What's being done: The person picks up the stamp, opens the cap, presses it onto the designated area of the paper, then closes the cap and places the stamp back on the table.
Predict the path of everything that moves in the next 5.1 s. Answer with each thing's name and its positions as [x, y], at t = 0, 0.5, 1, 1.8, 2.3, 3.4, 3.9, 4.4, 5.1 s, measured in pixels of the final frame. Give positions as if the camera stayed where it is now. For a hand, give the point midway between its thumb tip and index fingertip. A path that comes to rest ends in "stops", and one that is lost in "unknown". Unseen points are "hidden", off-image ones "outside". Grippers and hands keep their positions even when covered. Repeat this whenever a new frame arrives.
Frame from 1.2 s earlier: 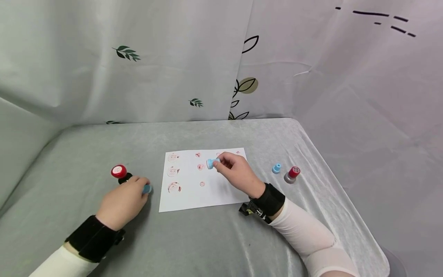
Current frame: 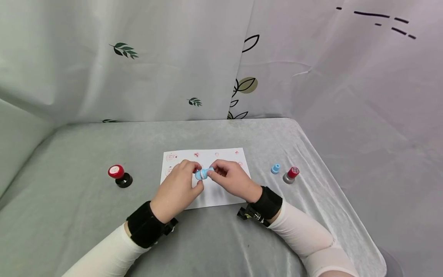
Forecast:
light blue stamp: [206, 172] [206, 175] [206, 174] [201, 180] [164, 181] [128, 194] [126, 194] stops
left hand: [196, 178] [196, 181] [197, 180] [194, 183] [162, 183] [124, 197] [132, 195] [186, 188] [196, 188]

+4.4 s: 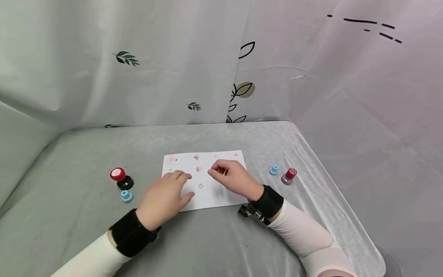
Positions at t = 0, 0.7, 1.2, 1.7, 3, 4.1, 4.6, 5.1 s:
light blue stamp: [274, 169] [274, 169] [274, 169] hidden [236, 167] [202, 179] [203, 176] [208, 172]
light blue stamp cap: hidden hidden hidden hidden hidden [198, 181] [196, 179] [187, 180]
left hand: [186, 189] [196, 189] [193, 187] [192, 186] [193, 185] [199, 182] [196, 180] [182, 188]
right hand: [206, 175] [207, 173] [221, 172] [261, 165] [231, 170] [198, 181] [199, 179] [203, 174]

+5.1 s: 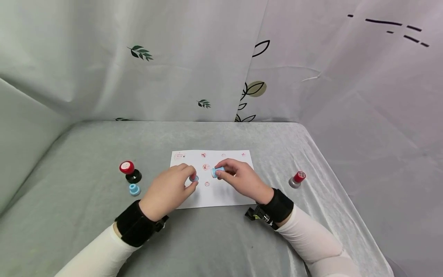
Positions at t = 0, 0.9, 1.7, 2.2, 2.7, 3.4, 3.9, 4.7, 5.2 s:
light blue stamp: [217, 172] [216, 175] [224, 167] [228, 165] [228, 164] [231, 166] [233, 177] stops
light blue stamp cap: [195, 178] [154, 195] stops
left hand: [190, 185] [144, 203] [173, 195] [220, 202] stops
right hand: [212, 173] [212, 177] [218, 169] [222, 165] [222, 165] [225, 168] [227, 180] stops

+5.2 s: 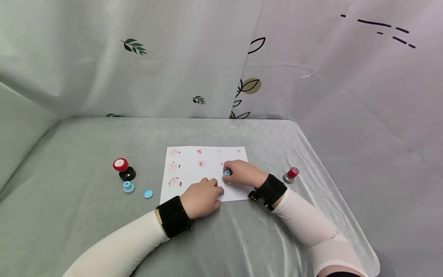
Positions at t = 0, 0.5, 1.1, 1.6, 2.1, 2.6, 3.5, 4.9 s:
light blue stamp: [227, 173] [228, 164] [230, 163] [230, 164] [228, 166] [226, 169] [220, 175] [218, 177]
light blue stamp cap: [148, 194] [148, 194] [148, 194] [148, 194] [148, 194] [164, 187] [210, 177] [213, 179]
left hand: [216, 200] [216, 200] [204, 187] [152, 191] [141, 201] [159, 194] [204, 180] [211, 181]
right hand: [222, 178] [223, 166] [226, 165] [225, 167] [224, 169] [222, 171] [215, 177] [213, 178]

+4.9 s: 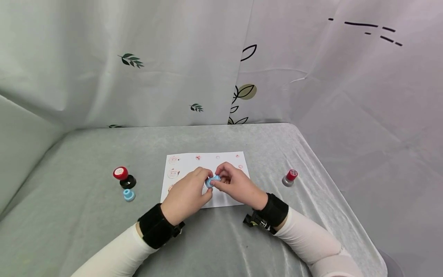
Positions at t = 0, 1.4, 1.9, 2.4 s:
left hand: [207, 185] [147, 192] [149, 193] [184, 186]

